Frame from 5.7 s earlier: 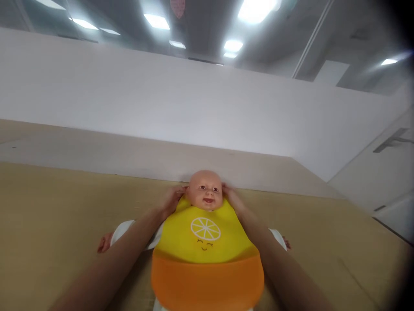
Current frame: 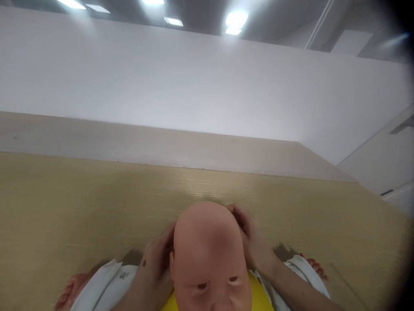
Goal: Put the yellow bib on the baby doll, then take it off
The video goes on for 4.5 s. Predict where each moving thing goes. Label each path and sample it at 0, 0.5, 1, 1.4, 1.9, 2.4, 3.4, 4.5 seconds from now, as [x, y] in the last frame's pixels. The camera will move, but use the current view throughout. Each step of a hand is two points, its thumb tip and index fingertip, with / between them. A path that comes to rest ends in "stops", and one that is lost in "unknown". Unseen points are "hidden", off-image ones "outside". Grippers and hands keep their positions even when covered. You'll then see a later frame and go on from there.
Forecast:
yellow bib with orange pocket: [257, 295] [244, 301] [238, 303] [238, 304] [232, 305] [221, 305] hidden outside
baby doll in white pajamas: [208, 281] [210, 283] [210, 284] [210, 285] [209, 285] [208, 280] outside outside
left hand: [179, 253]/[187, 227] [178, 248]/[189, 217] [180, 245]/[189, 217] [182, 244]/[191, 219] [183, 243]/[192, 221] [176, 240]/[181, 224] [226, 302]/[243, 253] [241, 304]/[249, 259]
right hand: [224, 217]/[226, 224] [233, 223]/[228, 221] [235, 228]/[226, 219] stops

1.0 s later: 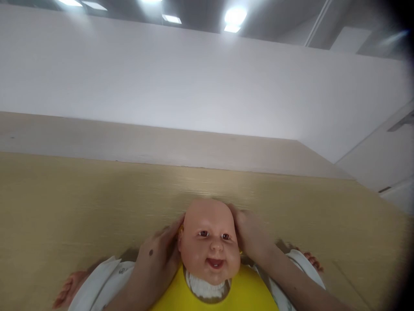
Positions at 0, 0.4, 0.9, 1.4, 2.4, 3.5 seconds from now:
yellow bib with orange pocket: [236, 299] [236, 300] [230, 301] [220, 301] hidden outside
baby doll in white pajamas: [208, 281] [209, 282] [208, 282] [207, 277] outside outside
left hand: [179, 243]/[188, 216] [180, 242]/[189, 217] [181, 241]/[190, 219] [175, 238]/[180, 223] [222, 297]/[239, 249] [237, 299]/[245, 255]

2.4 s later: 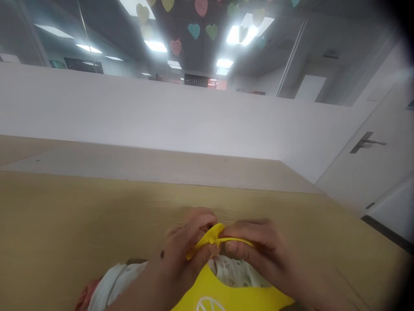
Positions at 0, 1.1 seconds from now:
left hand: [208, 245]/[217, 221] [216, 246]/[222, 228]
right hand: [228, 249]/[223, 259] [220, 237]/[213, 224]

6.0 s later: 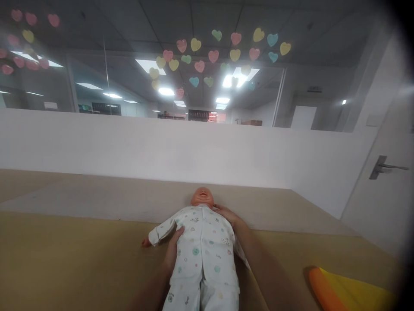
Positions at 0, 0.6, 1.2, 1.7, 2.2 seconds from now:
baby doll in white pajamas: [203, 251] [205, 255] [205, 258] [204, 264] [204, 264]
right hand: [211, 210]/[209, 206] [212, 215]/[210, 209] [239, 251]/[235, 253] [248, 254]/[243, 248] [250, 257]/[243, 249]

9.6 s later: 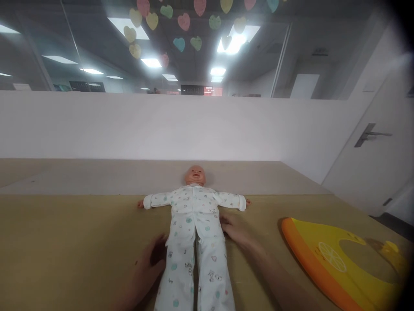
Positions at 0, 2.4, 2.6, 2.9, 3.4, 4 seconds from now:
left hand: [164, 260]/[163, 238] [171, 238]/[173, 224] [167, 241]/[170, 229] [167, 245]/[168, 234] [162, 247]/[161, 252] [160, 247]/[164, 234]
right hand: [220, 227]/[210, 220] [217, 231]/[210, 232] unknown

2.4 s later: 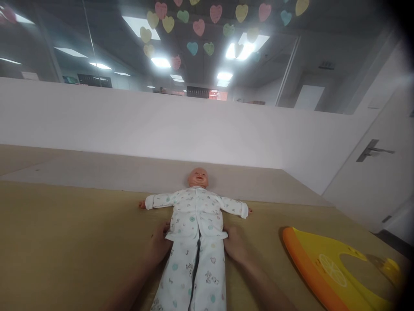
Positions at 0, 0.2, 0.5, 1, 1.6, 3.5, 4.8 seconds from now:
left hand: [173, 238]/[175, 223] [168, 241]/[172, 228] [168, 244]/[169, 234] [163, 246]/[161, 250] [162, 245]/[166, 233] [176, 204]/[179, 206] [173, 216]/[175, 215]

